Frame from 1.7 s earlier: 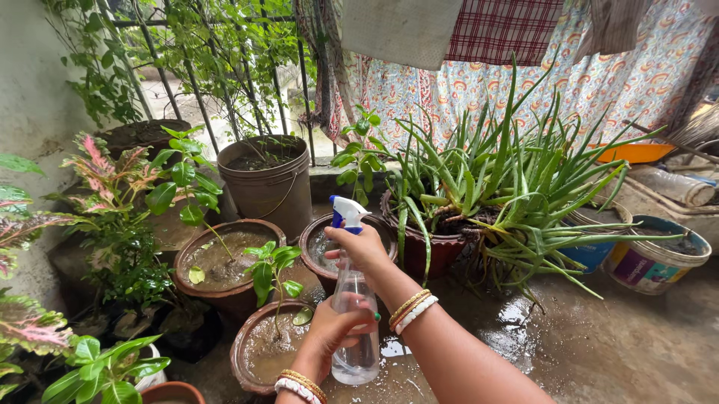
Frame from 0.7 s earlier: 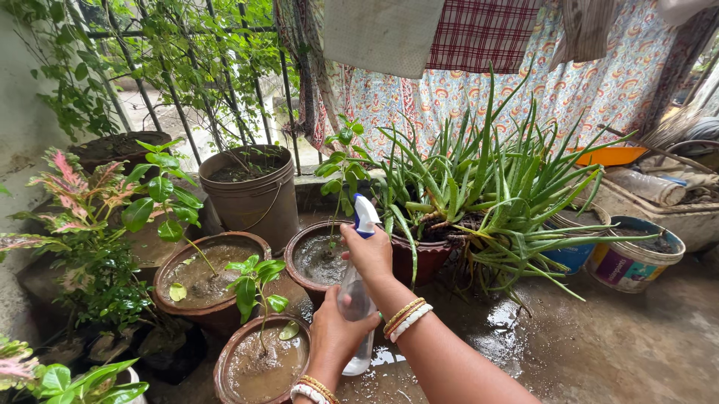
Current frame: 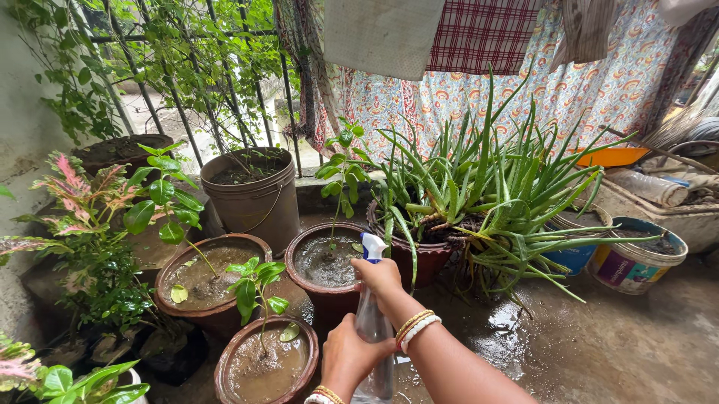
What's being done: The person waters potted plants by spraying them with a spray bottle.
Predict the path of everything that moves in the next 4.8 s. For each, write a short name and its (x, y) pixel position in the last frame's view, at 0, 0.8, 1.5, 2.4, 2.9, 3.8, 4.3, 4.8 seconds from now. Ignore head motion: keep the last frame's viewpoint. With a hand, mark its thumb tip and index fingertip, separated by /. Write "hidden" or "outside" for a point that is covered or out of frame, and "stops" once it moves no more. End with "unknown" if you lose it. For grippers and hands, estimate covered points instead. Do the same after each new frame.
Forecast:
clear spray bottle with white and blue nozzle: (373, 319) (339, 288) (292, 306) (233, 324) (202, 342) (162, 364) (140, 370) (188, 343)
left hand: (399, 347)/(363, 334) (365, 322)/(316, 287) (319, 333)/(300, 317) (264, 343)/(242, 330) (234, 363)/(213, 344) (196, 377)/(190, 362) (185, 355)/(182, 338) (205, 383)/(229, 355)
right hand: (353, 261)/(359, 271) (320, 230)/(321, 227) (259, 246)/(265, 246) (178, 261)/(193, 267) (148, 279)/(161, 281) (83, 311)/(102, 306) (29, 341)/(52, 322) (67, 362)/(76, 343)

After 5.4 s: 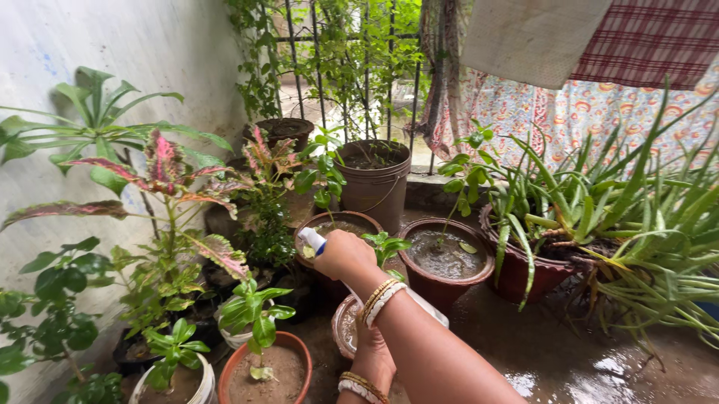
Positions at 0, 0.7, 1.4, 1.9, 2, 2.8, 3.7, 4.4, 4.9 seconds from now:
clear spray bottle with white and blue nozzle: (376, 286) (380, 286) (385, 283) (369, 282) (366, 282) (360, 284) (376, 277) (390, 278) (396, 283)
left hand: (386, 296)/(394, 295) (411, 306)/(387, 292) (413, 301)/(395, 290) (398, 296)/(380, 287) (394, 295)/(380, 284) (374, 288)/(376, 284) (404, 301)/(375, 284) (416, 306)/(394, 287) (422, 312)/(410, 297)
right hand: (317, 260)/(328, 254) (348, 232)/(356, 234) (347, 231)/(358, 234) (331, 233)/(340, 229) (329, 235)/(336, 236) (323, 237)/(331, 243) (342, 219)/(343, 225) (360, 223)/(365, 230) (369, 228)/(371, 229)

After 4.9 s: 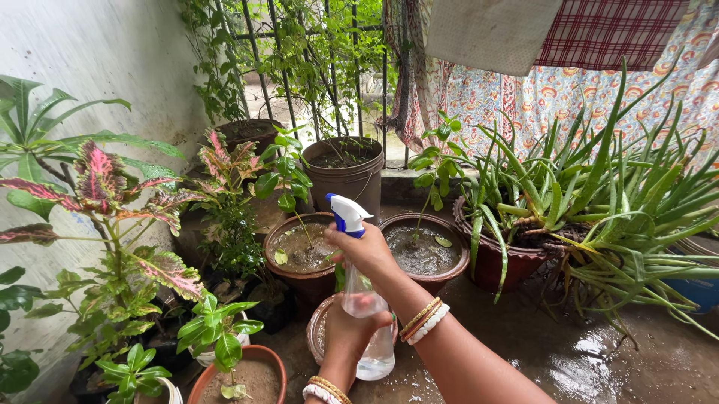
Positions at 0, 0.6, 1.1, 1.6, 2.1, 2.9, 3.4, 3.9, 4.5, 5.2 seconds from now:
clear spray bottle with white and blue nozzle: (362, 290) (359, 289) (370, 295) (366, 294) (368, 295) (368, 295) (358, 294) (322, 297) (283, 302) (236, 309)
left hand: (389, 318)/(378, 302) (387, 320)/(370, 306) (400, 316)/(379, 299) (395, 319)/(372, 303) (398, 321)/(381, 308) (396, 323)/(371, 304) (386, 319)/(371, 301) (346, 316)/(343, 311) (310, 322)/(307, 311) (264, 333)/(258, 314)
right hand: (328, 234)/(332, 233) (324, 233)/(332, 240) (331, 237)/(337, 243) (330, 243)/(337, 247) (335, 236)/(334, 243) (335, 240)/(341, 248) (324, 238)/(329, 242) (281, 242)/(292, 241) (234, 248)/(246, 243) (170, 255)/(182, 249)

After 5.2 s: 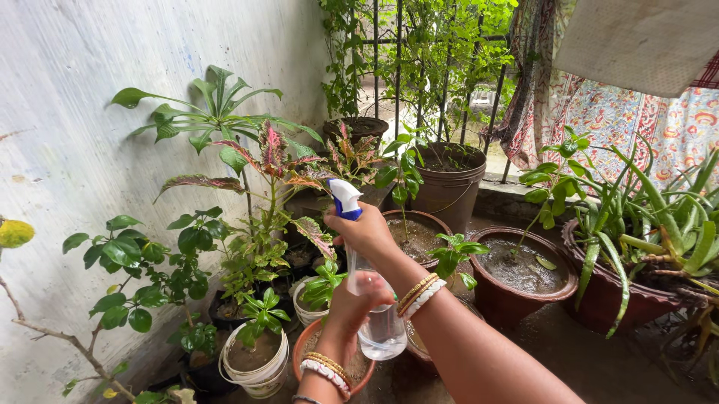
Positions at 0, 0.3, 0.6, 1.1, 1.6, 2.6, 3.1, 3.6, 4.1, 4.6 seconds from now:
clear spray bottle with white and blue nozzle: (365, 272) (352, 270) (364, 271) (408, 281) (433, 284) (442, 281) (440, 271) (465, 279) (508, 288) (545, 294)
left hand: (387, 297)/(378, 281) (374, 290)/(368, 278) (386, 295)/(379, 282) (433, 307)/(419, 289) (454, 315)/(442, 299) (466, 308)/(452, 296) (465, 291)/(451, 280) (487, 302)/(479, 290) (533, 311)/(519, 299) (571, 322)/(535, 292)
right hand: (325, 217)/(331, 215) (310, 222)/(322, 217) (326, 219)/(337, 216) (377, 227)/(387, 232) (412, 229)/(416, 228) (417, 228)/(423, 229) (411, 220)/(420, 226) (443, 223)/(455, 218) (486, 232)/(492, 236) (535, 233)/(542, 238)

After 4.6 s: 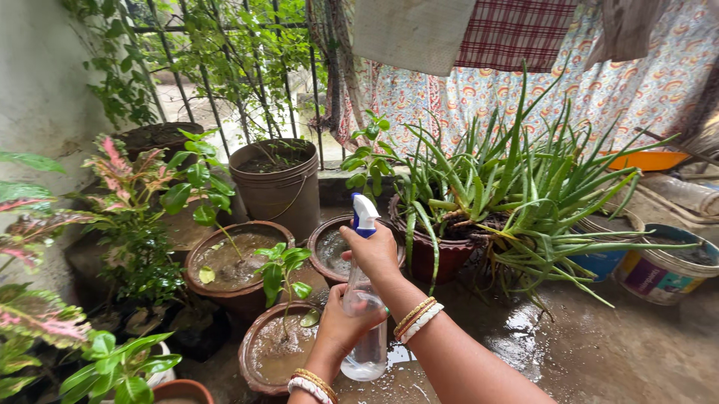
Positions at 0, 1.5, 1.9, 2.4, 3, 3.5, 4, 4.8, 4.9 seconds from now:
clear spray bottle with white and blue nozzle: (363, 288) (393, 306) (389, 284) (384, 269) (387, 295) (390, 312) (379, 289) (395, 293) (400, 293)
left hand: (386, 312)/(357, 288) (422, 332)/(388, 319) (414, 313)/(385, 297) (406, 305)/(379, 286) (410, 326)/(382, 308) (415, 340)/(383, 327) (402, 324)/(373, 301) (416, 324)/(389, 303) (422, 326)/(394, 305)
right hand: (342, 229)/(352, 232) (379, 247)/(387, 248) (373, 224)/(381, 225) (368, 209)/(374, 212) (373, 235)/(376, 237) (374, 255)/(379, 261) (367, 232)/(369, 232) (382, 233)/(391, 234) (390, 232)/(396, 235)

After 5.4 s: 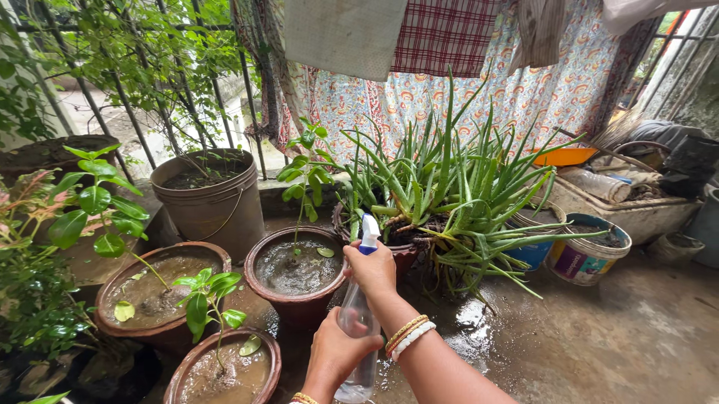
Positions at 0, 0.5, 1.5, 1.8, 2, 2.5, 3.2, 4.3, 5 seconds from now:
clear spray bottle with white and blue nozzle: (358, 309) (377, 309) (365, 293) (361, 288) (370, 303) (380, 326) (353, 302) (338, 305) (349, 331)
left hand: (380, 341)/(356, 322) (399, 343)/(374, 321) (388, 326)/(363, 309) (390, 319)/(359, 301) (393, 335)/(363, 316) (397, 356)/(387, 350) (383, 330)/(345, 308) (365, 336)/(333, 320) (382, 357)/(347, 352)
right hand: (346, 247)/(352, 249) (368, 248)/(372, 253) (348, 231)/(351, 231) (339, 227)/(345, 228) (351, 242)/(358, 244) (368, 271)/(371, 278) (325, 240)/(330, 240) (311, 244)/(319, 250) (324, 275)/(330, 283)

